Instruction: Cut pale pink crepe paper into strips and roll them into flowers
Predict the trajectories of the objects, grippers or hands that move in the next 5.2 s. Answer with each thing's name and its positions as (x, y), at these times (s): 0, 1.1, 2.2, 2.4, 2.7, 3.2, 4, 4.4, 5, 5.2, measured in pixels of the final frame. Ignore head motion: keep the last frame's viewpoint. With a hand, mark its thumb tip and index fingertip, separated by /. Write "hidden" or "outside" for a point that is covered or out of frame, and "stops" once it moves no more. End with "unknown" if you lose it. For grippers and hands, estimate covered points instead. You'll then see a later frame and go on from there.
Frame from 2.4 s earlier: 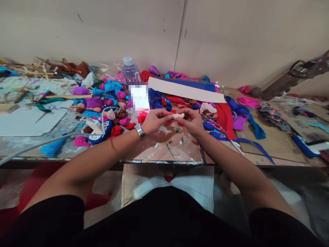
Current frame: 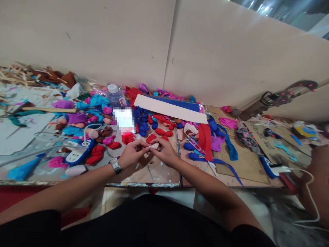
pale pink crepe paper flower bud: (155, 146) (147, 173) (144, 163) (141, 166) (139, 170) (140, 171) (122, 164) (96, 136) (90, 142) (92, 144)
left hand: (151, 149)/(148, 149) (138, 176)/(139, 174) (136, 168)/(137, 164) (132, 171)/(133, 167) (129, 176)/(130, 174) (130, 175)/(132, 173) (115, 172)/(118, 165) (114, 183)/(115, 179) (118, 182)/(120, 178) (118, 181)/(120, 177)
right hand: (150, 150)/(150, 145) (145, 179)/(142, 168) (137, 168)/(138, 158) (132, 174)/(136, 162) (129, 178)/(135, 164) (132, 181)/(137, 165) (114, 178)/(117, 161) (96, 144)/(94, 136) (92, 148)/(86, 143) (91, 151)/(85, 143)

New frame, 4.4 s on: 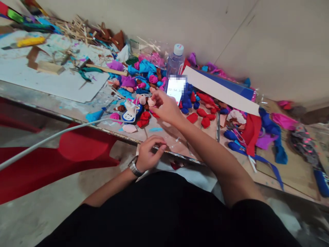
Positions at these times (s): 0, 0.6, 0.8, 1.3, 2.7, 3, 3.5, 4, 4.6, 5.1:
pale pink crepe paper flower bud: (152, 102) (142, 107) (144, 109) stops
pale pink crepe paper sheet: (220, 92) (220, 92) (220, 92) (222, 91) (260, 83) (224, 130) (231, 116) (228, 117) (203, 139) (209, 125)
left hand: (165, 147)/(166, 145) (168, 147)/(169, 145) (167, 147)/(169, 144) (166, 146)/(168, 145) (201, 151)/(203, 133) (210, 163)/(213, 141) (212, 164)/(208, 138) (197, 131)/(203, 131) (203, 146)/(194, 131) (199, 138)/(190, 118)
right hand: (151, 109)/(152, 101) (143, 112)/(139, 107) (143, 115)/(140, 107) (217, 101)/(217, 97) (265, 106)/(265, 113) (230, 116)/(229, 123) (239, 106)/(239, 114) unknown

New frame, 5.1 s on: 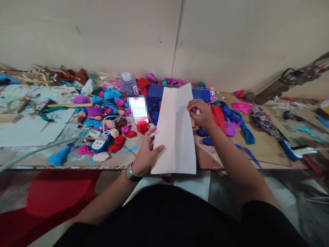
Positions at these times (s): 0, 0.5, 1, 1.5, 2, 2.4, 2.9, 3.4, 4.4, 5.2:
pale pink crepe paper sheet: (175, 130) (180, 130) (179, 131) (179, 131) (178, 128) (179, 123) (173, 120) (171, 122) stops
pink thread snips: hidden hidden (205, 125) (222, 117) (204, 160) (194, 186) (186, 187) (183, 181) stops
left hand: (165, 145)/(156, 129) (169, 154)/(169, 142) unknown
right hand: (190, 112)/(189, 113) (201, 124)/(200, 122) (205, 128)/(204, 124) (220, 118)/(219, 110) (204, 151)/(195, 153) (195, 176)/(185, 182) (187, 175)/(179, 180) (185, 170)/(175, 176) (182, 171)/(177, 176) (182, 173)/(175, 176)

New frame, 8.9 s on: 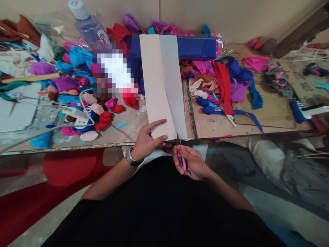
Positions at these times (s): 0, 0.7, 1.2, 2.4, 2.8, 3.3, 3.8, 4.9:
right hand: (180, 145)/(175, 153) (180, 146)/(176, 153) (181, 144)/(175, 152) (181, 143)/(174, 151) (178, 147)/(172, 150) (180, 147)/(172, 150) (178, 149)/(170, 148) (179, 152)/(172, 155)

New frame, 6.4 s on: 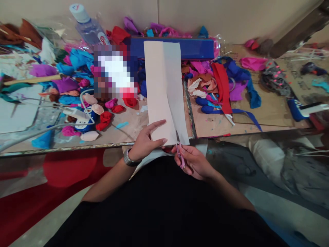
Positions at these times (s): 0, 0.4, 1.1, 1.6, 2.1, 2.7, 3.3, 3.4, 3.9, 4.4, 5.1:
right hand: (179, 148)/(173, 153) (178, 147)/(174, 152) (178, 147)/(175, 154) (180, 147)/(174, 153) (179, 147)/(175, 153) (179, 147)/(172, 153) (177, 147)/(171, 154) (177, 147)/(171, 154) (176, 146)/(171, 154) (179, 148)/(169, 155) (176, 151)/(169, 158)

